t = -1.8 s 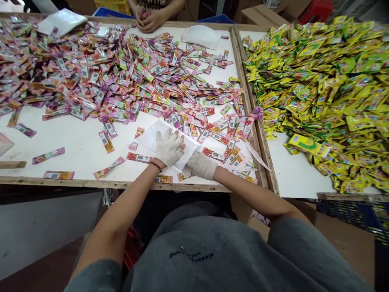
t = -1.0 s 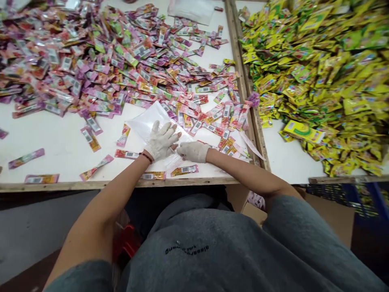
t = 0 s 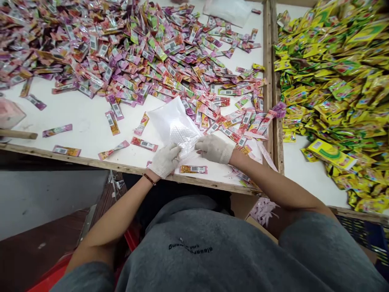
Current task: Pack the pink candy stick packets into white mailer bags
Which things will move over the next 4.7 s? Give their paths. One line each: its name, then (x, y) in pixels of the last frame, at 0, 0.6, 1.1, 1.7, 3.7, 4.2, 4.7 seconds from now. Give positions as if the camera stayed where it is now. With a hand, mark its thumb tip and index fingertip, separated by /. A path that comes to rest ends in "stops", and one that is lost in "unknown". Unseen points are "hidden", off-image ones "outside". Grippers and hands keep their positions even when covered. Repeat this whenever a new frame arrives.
heap of pink candy packets: hidden hidden hidden hidden (182, 66) (174, 124) (175, 126)
left hand: (176, 155)/(181, 153) (177, 152)/(182, 151) (181, 166)/(179, 159) (167, 146)/(168, 147) unknown
right hand: (198, 153)/(197, 153) (190, 156)/(191, 153) (209, 156)/(203, 150) (197, 136)/(199, 140) (196, 59)/(199, 64) (180, 147)/(180, 128) (183, 151)/(178, 135)

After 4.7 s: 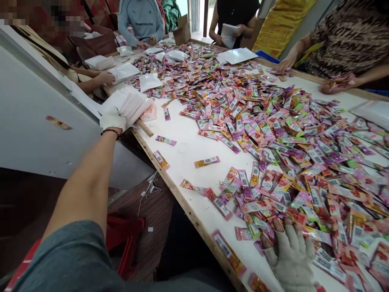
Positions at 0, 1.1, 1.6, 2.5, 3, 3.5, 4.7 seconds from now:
stack of white mailer bags: (129, 105) (188, 142) (184, 140) stops
heap of pink candy packets: (274, 203) (260, 203) (275, 190) hidden hidden hidden hidden
handful of pink candy packets: hidden hidden hidden (291, 218) (279, 209) (275, 171) (287, 188)
handful of pink candy packets: hidden hidden hidden (309, 237) (306, 236) (310, 215) hidden
left hand: (130, 117)/(125, 115) (200, 172)/(203, 157) (265, 212)/(267, 190) (286, 221)/(281, 215) (271, 211)/(273, 204) (275, 182)/(269, 174) (282, 200)/(284, 182)
right hand: (266, 239)/(277, 221) (266, 226)/(278, 208) (341, 248)/(373, 245) (310, 245)/(308, 241) (323, 252)/(309, 235) (305, 220)/(308, 214) unknown

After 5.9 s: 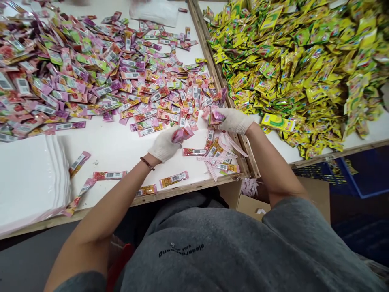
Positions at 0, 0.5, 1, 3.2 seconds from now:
handful of pink candy packets: (181, 134) (175, 145) (162, 152) (162, 138)
handful of pink candy packets: hidden (200, 133) (227, 150) (192, 124)
left hand: (179, 144)/(182, 139) (171, 142)/(172, 142) (160, 158)/(164, 151) (159, 139)/(162, 135)

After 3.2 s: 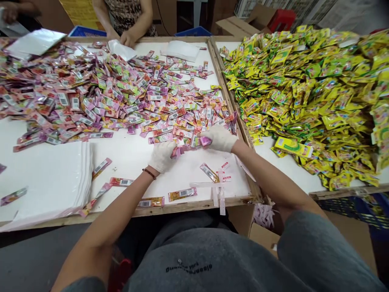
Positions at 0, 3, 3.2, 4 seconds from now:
handful of pink candy packets: (176, 151) (167, 171) (170, 171) (173, 166)
handful of pink candy packets: (205, 140) (175, 174) (176, 175) (178, 172)
left hand: (174, 152)/(176, 149) (161, 168)/(165, 168) (162, 167)/(166, 168) (166, 164)/(169, 163)
right hand: (206, 144)/(201, 138) (175, 179)/(170, 169) (176, 176)/(171, 169) (172, 166)/(171, 161)

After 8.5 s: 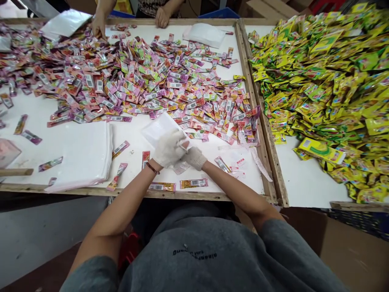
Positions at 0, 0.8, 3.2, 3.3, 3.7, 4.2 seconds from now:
bunch of pale pink peel-off strips: hidden hidden (244, 151) (247, 149) (238, 156) (272, 152)
right hand: (178, 156)/(177, 157) (193, 162)/(192, 164) (253, 147)/(254, 143) (256, 146)/(254, 144) (239, 161)/(235, 151) (270, 148)/(269, 151)

